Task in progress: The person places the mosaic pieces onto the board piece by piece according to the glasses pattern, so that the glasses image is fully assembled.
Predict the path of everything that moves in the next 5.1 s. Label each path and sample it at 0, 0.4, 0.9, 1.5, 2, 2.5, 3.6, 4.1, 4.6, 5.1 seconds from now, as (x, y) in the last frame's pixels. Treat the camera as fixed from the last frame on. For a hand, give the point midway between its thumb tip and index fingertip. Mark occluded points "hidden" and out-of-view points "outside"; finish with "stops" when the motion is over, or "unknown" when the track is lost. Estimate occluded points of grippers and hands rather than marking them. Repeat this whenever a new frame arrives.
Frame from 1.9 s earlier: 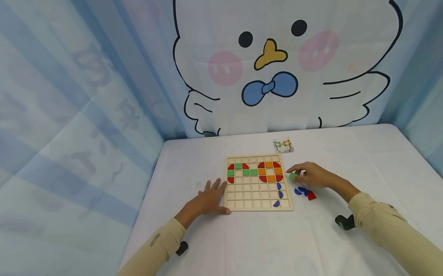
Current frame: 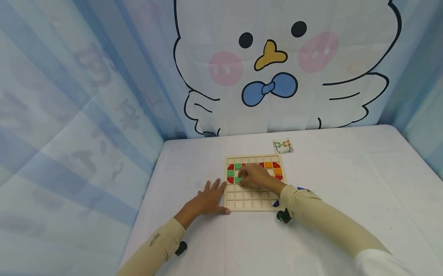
red quarter-circle tile: (311, 196) (311, 196) (311, 196) (311, 195) (311, 194) (312, 192) (313, 196) (302, 185) (267, 179) (249, 175)
right hand: (239, 180) (241, 177) (279, 177) (309, 193) (308, 195) (309, 194) (310, 198) (298, 189) (267, 182) (247, 178)

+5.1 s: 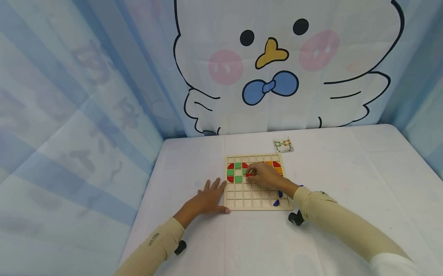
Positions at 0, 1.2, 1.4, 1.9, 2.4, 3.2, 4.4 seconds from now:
right hand: (247, 177) (247, 178) (248, 175) (275, 170) (299, 185) (301, 188) (296, 184)

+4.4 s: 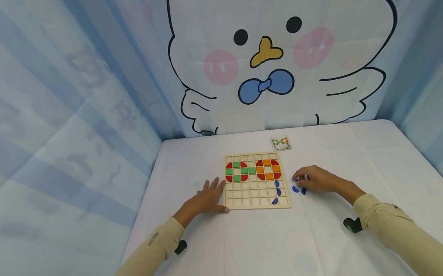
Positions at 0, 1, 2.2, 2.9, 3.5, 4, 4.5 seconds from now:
blue semicircle tile: (298, 179) (250, 178) (232, 185) stops
right hand: (294, 182) (250, 180) (231, 186) (233, 186) (236, 182) (273, 174) (299, 186)

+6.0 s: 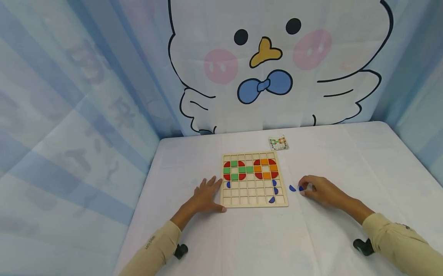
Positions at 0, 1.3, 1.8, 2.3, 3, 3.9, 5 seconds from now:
blue semicircle tile: (301, 188) (239, 191) (228, 191) stops
right hand: (299, 190) (239, 193) (228, 192) (229, 192) (232, 188) (290, 185) (289, 188)

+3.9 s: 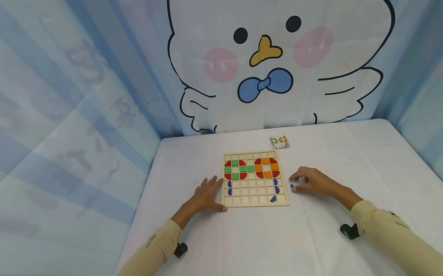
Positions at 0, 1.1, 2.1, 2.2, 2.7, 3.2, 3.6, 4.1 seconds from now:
blue semicircle tile: (293, 186) (292, 184) (248, 191) (244, 193) (236, 198) (236, 199) (235, 200) hidden
right hand: (290, 184) (290, 187) (248, 192) (244, 194) (234, 199) stops

